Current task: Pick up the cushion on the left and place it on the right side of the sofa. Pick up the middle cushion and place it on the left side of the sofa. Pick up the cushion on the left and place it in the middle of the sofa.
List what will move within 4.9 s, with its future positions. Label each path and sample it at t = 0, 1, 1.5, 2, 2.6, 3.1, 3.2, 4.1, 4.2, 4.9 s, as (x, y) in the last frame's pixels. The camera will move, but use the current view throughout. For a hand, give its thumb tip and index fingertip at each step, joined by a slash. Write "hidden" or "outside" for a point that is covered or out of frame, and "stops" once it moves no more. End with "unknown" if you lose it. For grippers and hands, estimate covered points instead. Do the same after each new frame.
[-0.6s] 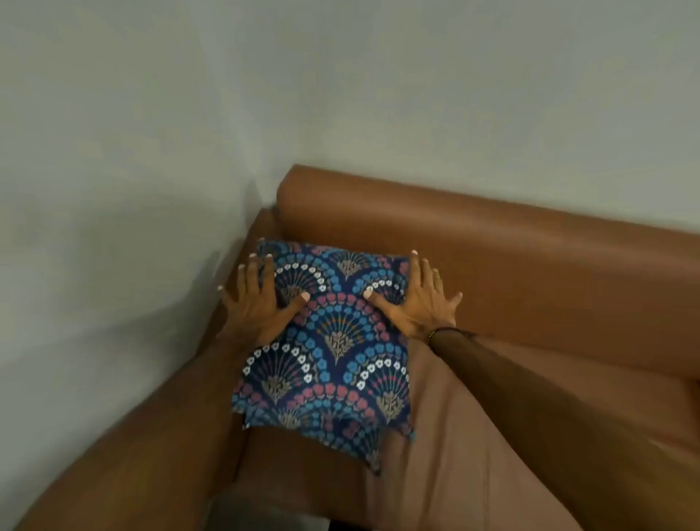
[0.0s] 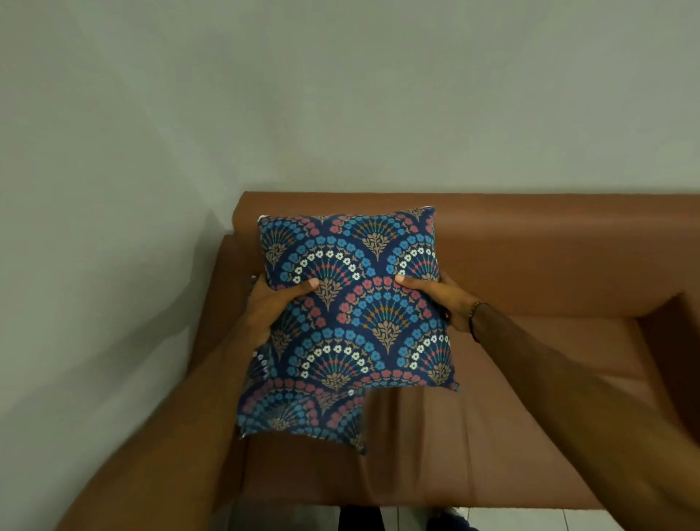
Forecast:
blue fan-patterned cushion: (350, 301) (618, 303) (612, 315) stops
blue fan-patterned cushion: (297, 407) (297, 407) (297, 407) (302, 347) (326, 353) (451, 304) (469, 302) stops
blue fan-patterned cushion: hidden hidden (332, 349) (332, 349) (332, 349) (332, 349) (332, 349) (312, 357) (310, 357) (309, 294)
left hand: (318, 281)/(286, 267) (629, 320)/(597, 292) unknown
right hand: (399, 279)/(416, 275) (689, 325)/(697, 307) unknown

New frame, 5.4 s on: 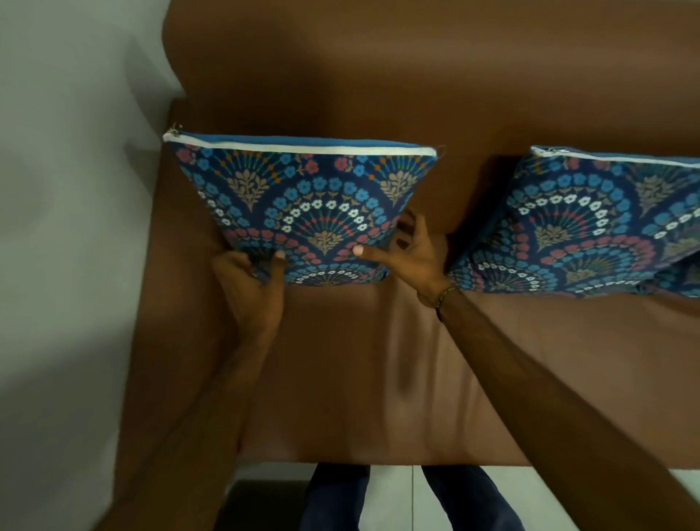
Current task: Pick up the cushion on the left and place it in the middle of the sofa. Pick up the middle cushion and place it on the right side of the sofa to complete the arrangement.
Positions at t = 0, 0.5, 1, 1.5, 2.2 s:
blue fan-patterned cushion: (678, 278) (678, 278) (678, 278) (678, 278) outside
blue fan-patterned cushion: (591, 224) (598, 227) (568, 221) (594, 220) (675, 229)
left hand: (290, 257)/(255, 258) (539, 266)/(493, 215) (553, 246)/(486, 208) (567, 256)/(522, 222) outside
right hand: (357, 252)/(393, 210) (667, 247)/outside (643, 246)/(675, 211) (686, 251)/outside outside

